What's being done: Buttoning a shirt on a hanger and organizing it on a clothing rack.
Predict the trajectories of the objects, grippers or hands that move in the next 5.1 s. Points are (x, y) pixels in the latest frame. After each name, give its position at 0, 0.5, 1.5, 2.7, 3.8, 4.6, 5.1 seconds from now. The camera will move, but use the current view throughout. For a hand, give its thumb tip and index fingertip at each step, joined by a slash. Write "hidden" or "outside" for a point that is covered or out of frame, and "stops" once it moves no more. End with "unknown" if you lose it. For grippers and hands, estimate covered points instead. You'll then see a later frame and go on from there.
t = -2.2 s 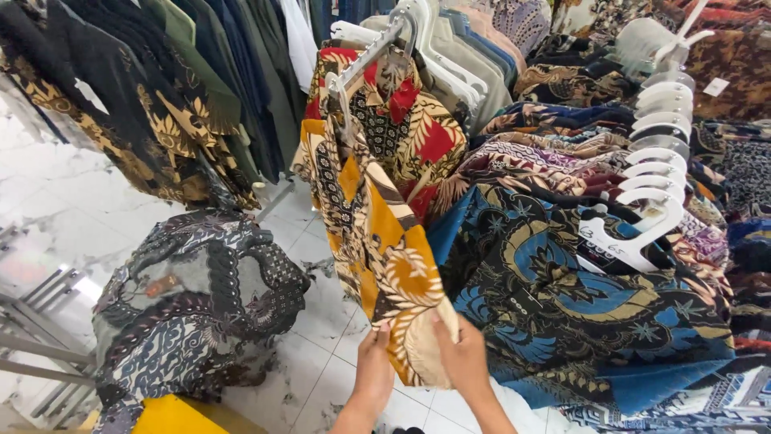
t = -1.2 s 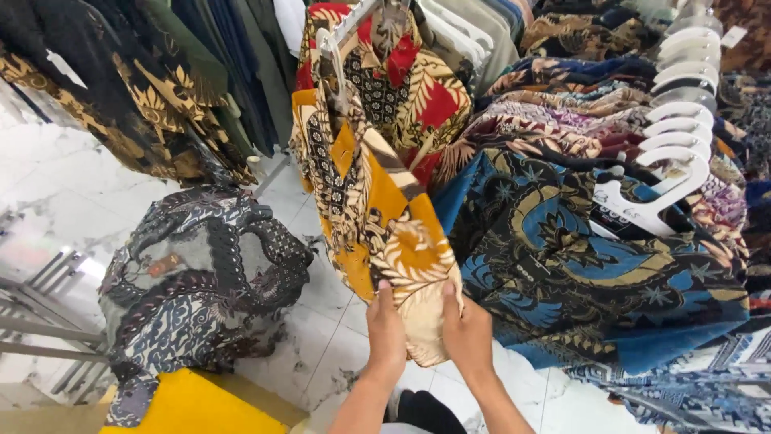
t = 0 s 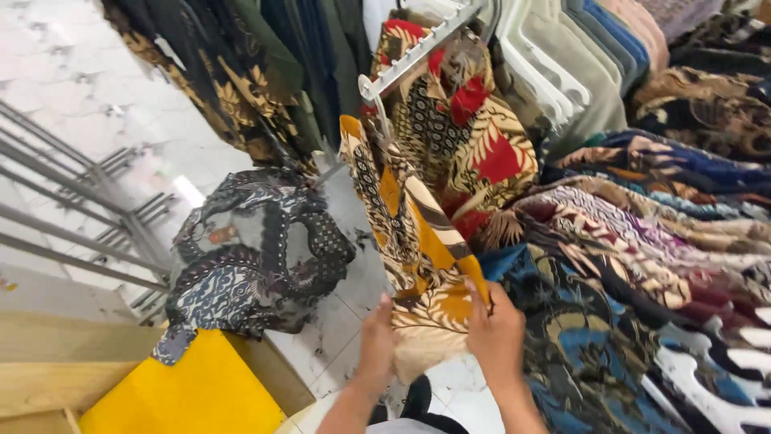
mustard-yellow batik shirt on a clear hanger: (412, 247) (412, 243) (406, 233) (381, 190) (358, 183) (345, 193) (343, 190)
left hand: (387, 295)/(407, 310) (403, 290)/(409, 321) (410, 322)/(413, 342) (294, 124)/(307, 130) (262, 187)/(277, 207) (256, 198)/(267, 205) (249, 197)/(268, 205)

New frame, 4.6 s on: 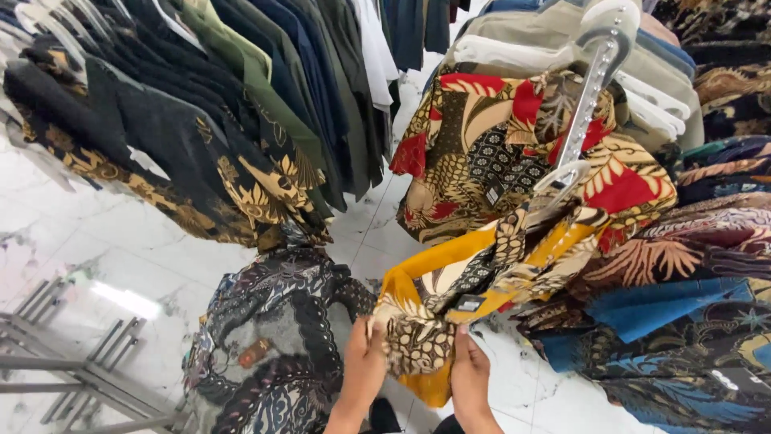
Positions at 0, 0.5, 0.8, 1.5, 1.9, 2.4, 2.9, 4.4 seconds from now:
left hand: (379, 320)/(387, 321) (383, 325)/(386, 320) (381, 327)/(391, 321) (406, 341)/(400, 381) (395, 339)/(392, 372) (395, 341)/(408, 378) (386, 339)/(388, 374) (337, 299)/(332, 307)
right hand: (460, 326)/(459, 362) (456, 323)/(439, 336) (461, 321)/(446, 340) (439, 347)/(425, 358) (469, 329)/(455, 336) (483, 334)/(469, 335) (467, 329)/(456, 349) (471, 341)/(461, 339)

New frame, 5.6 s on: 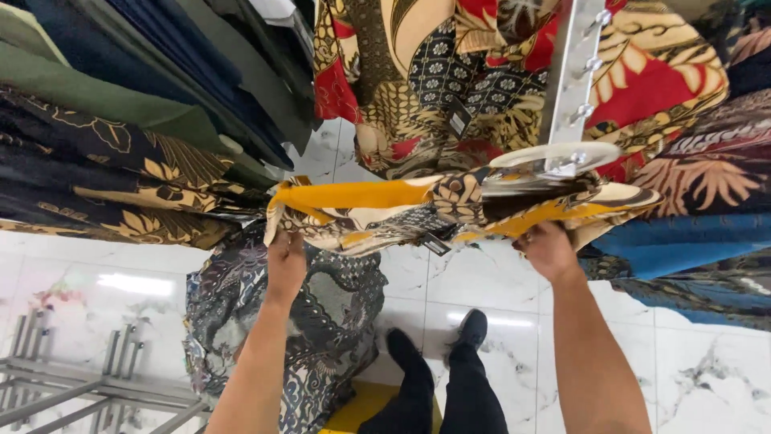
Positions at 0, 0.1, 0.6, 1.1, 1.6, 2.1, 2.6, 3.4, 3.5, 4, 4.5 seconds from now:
mustard-yellow batik shirt on a clear hanger: (440, 215) (437, 216) (451, 272) (495, 332) outside outside outside outside outside outside outside
left hand: (295, 240)/(292, 220) (288, 238)/(285, 213) (323, 321)/(303, 291) (392, 430)/outside outside outside outside outside outside outside outside
right hand: (535, 213)/(527, 214) (536, 215)/(535, 220) (552, 308)/(553, 300) (645, 378)/(632, 371) outside outside outside outside outside outside outside

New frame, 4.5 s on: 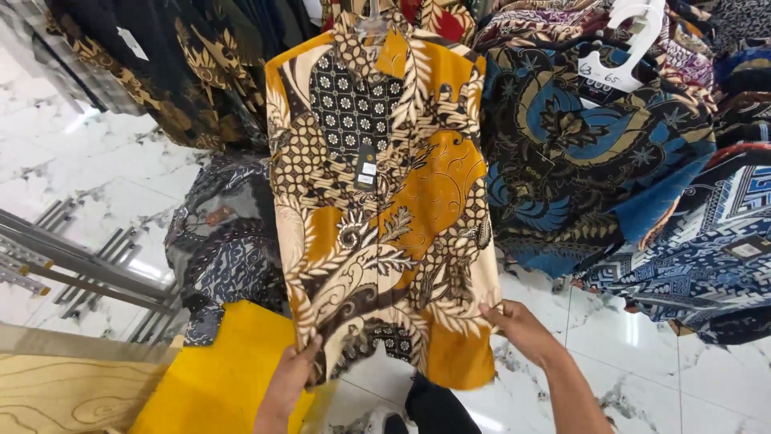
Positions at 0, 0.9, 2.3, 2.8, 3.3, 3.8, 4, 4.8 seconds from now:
mustard-yellow batik shirt on a clear hanger: (383, 205) (381, 213) (399, 197) (397, 185) (405, 167) (406, 164) (404, 161) (406, 149)
left hand: (322, 332)/(314, 355) (341, 324)/(335, 329) (339, 322)/(337, 333) (343, 267)/(344, 297) (340, 255)/(339, 269) (356, 232)/(359, 247) (355, 255)/(349, 257) (360, 213)/(373, 233)
right hand: (478, 303)/(487, 315) (462, 333)/(461, 315) (500, 299)/(495, 313) (510, 256)/(512, 290) (523, 253)/(523, 252) (517, 239)/(524, 255) (506, 254)/(499, 243) (494, 196)/(505, 216)

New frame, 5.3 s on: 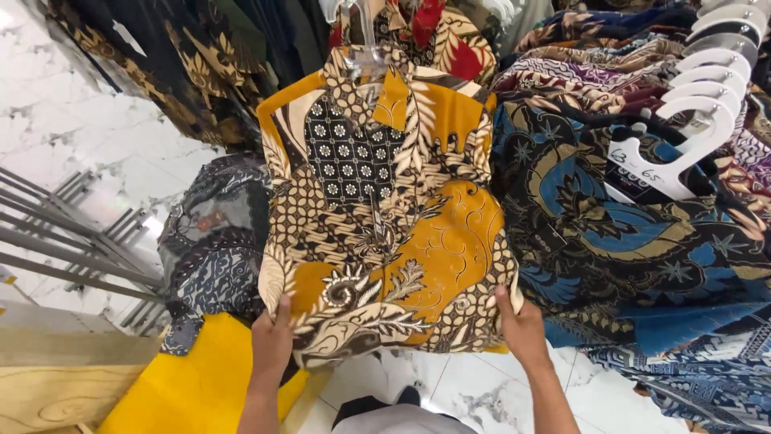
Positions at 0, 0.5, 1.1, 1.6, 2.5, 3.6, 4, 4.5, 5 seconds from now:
mustard-yellow batik shirt on a clear hanger: (385, 217) (376, 202) (374, 188) (344, 188) (345, 175) (346, 163) (358, 167) (374, 138) (361, 82)
left hand: (286, 296)/(282, 327) (317, 262)/(334, 272) (264, 236)/(272, 245) (276, 228)/(254, 240) (252, 205)/(257, 194) (255, 160)/(251, 189) (254, 159)/(245, 187) (316, 220)/(322, 226) (301, 57)/(309, 52)
right hand: (497, 287)/(505, 322) (459, 264)/(459, 274) (472, 260)/(473, 254) (416, 259)/(411, 259) (441, 242)/(431, 247) (447, 219)/(450, 221) (469, 224)/(457, 247) (458, 197)/(461, 197) (415, 135)/(433, 124)

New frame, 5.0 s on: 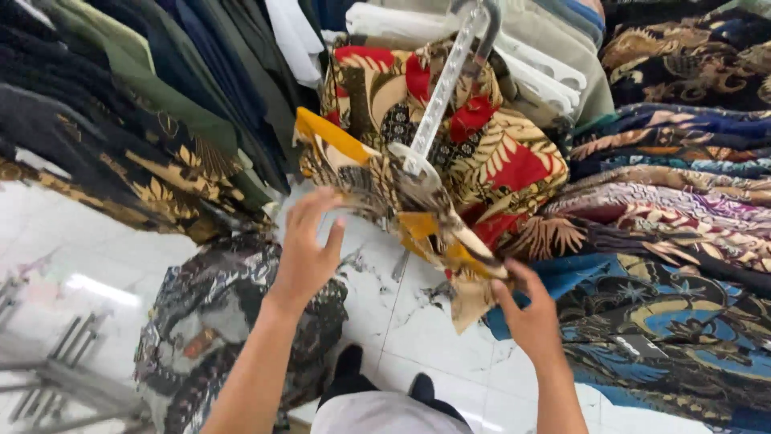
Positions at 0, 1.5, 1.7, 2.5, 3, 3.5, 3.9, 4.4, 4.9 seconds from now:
mustard-yellow batik shirt on a clear hanger: (404, 211) (407, 250) (404, 264) (382, 237) (388, 239) (377, 242) (378, 216) (415, 141) (439, 107)
left hand: (341, 221)/(343, 203) (304, 227)/(306, 237) (306, 227)/(303, 244) (367, 204)/(375, 180) (368, 202)/(374, 188) (337, 194)/(340, 182) (347, 172)/(350, 161) (393, 86)/(394, 83) (403, 63)/(404, 64)
right hand: (499, 284)/(510, 258) (503, 296)/(498, 296) (500, 305)/(496, 310) (436, 229)/(448, 206) (446, 237)/(457, 218) (453, 245)/(467, 240) (451, 214)/(469, 204) (487, 106)/(506, 109) (500, 80)/(512, 82)

